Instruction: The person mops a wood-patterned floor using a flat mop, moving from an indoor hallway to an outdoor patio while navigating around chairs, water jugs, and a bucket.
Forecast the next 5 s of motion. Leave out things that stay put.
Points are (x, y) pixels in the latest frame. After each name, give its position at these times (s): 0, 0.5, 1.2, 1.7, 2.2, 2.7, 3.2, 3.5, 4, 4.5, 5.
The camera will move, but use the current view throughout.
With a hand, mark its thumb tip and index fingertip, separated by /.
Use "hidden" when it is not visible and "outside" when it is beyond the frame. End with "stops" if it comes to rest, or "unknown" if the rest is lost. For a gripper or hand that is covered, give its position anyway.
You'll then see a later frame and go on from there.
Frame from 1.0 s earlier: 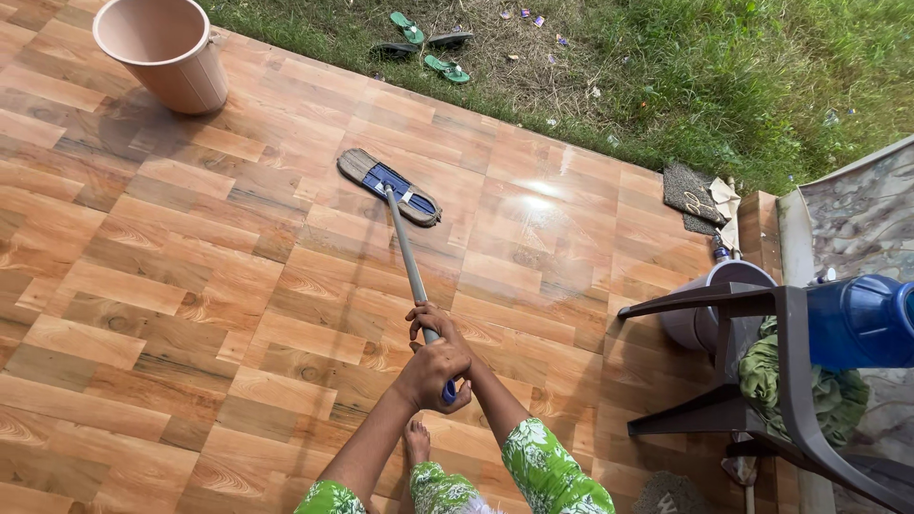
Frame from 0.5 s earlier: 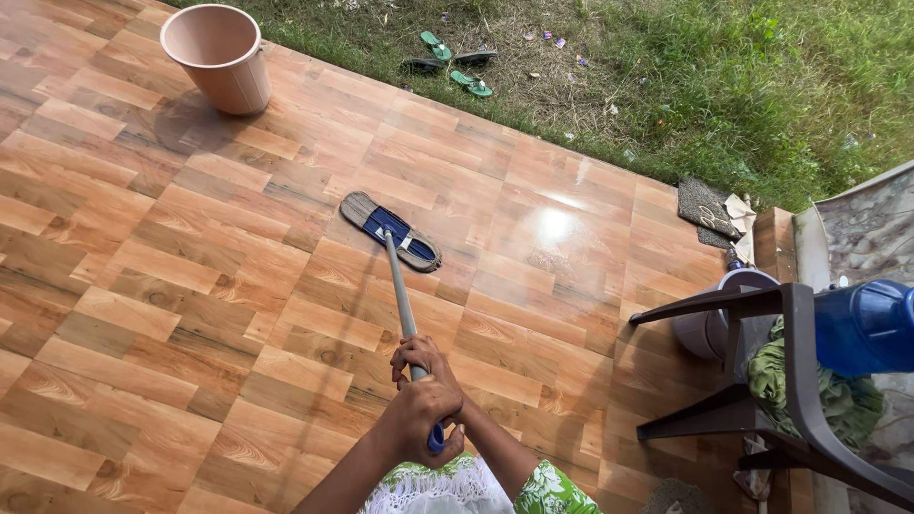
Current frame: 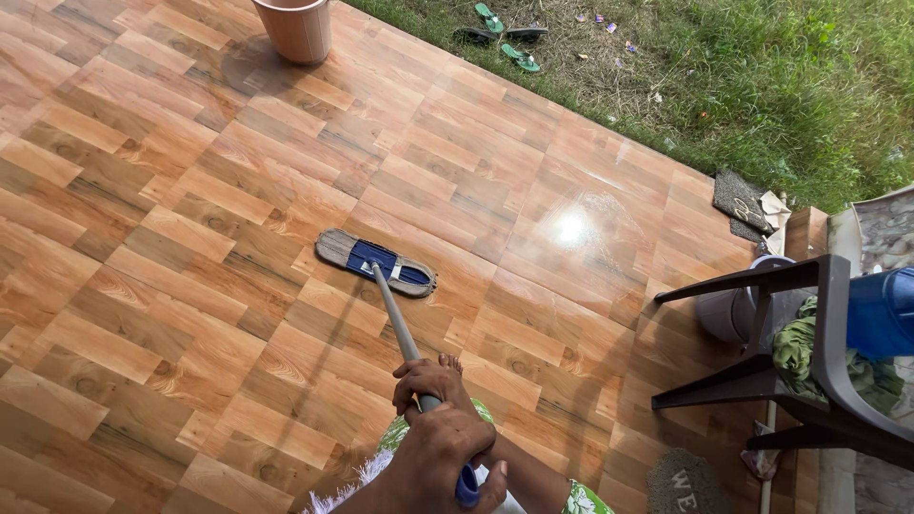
flat mop with blue head and grey handle: (394, 311) (393, 214) (398, 118) (371, 97) (354, 48) (350, 47) outside outside outside outside outside
left hand: (497, 473)/(469, 468) (468, 328)/(452, 328) (467, 199)/(444, 198) (424, 180)/(411, 180) (380, 123)/(370, 115) (379, 114)/(361, 114) (360, 64)/(354, 54) (354, 61)/(347, 52) (328, 53)/(316, 56) (358, 82)/(358, 70) (325, 83)/(322, 73)
right hand: (406, 409)/(407, 406) (409, 307)/(410, 305) (415, 211)/(417, 207) (391, 193)/(396, 188) (368, 135)/(369, 131) (360, 141)/(366, 137) (353, 64)/(357, 61) (349, 66)/(353, 65) (318, 69)/(325, 66) (365, 88)/(367, 85) (330, 91)/(336, 86)

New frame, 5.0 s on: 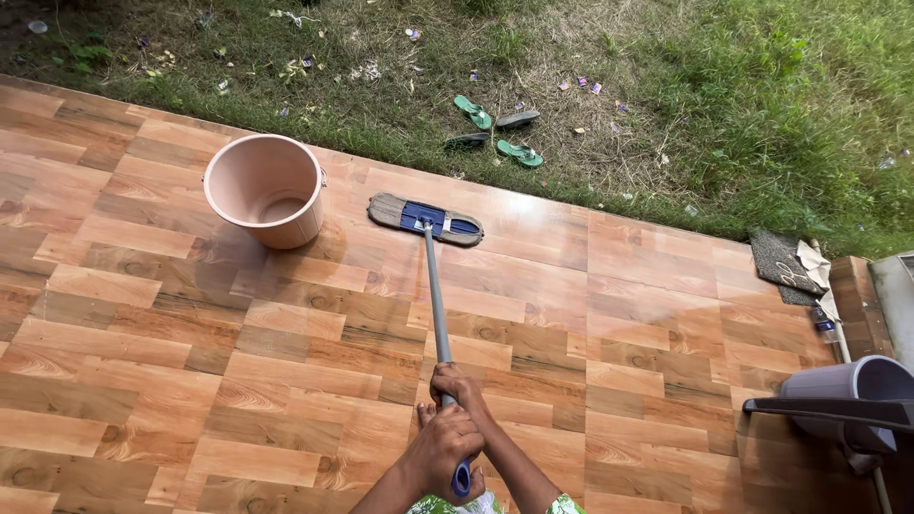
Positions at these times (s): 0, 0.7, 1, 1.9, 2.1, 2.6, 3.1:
flat mop with blue head and grey handle: (436, 286) (416, 266) (413, 205) (395, 373) (397, 331) (409, 415) outside
left hand: (472, 473)/(462, 456) (474, 440)/(460, 429) (456, 327)/(447, 321) outside (459, 494)/(446, 488) outside outside
right hand: (435, 405)/(442, 399) (425, 381)/(436, 376) (416, 300)/(423, 292) (415, 501)/(427, 489) (415, 438)/(425, 425) (427, 506)/(434, 492) outside

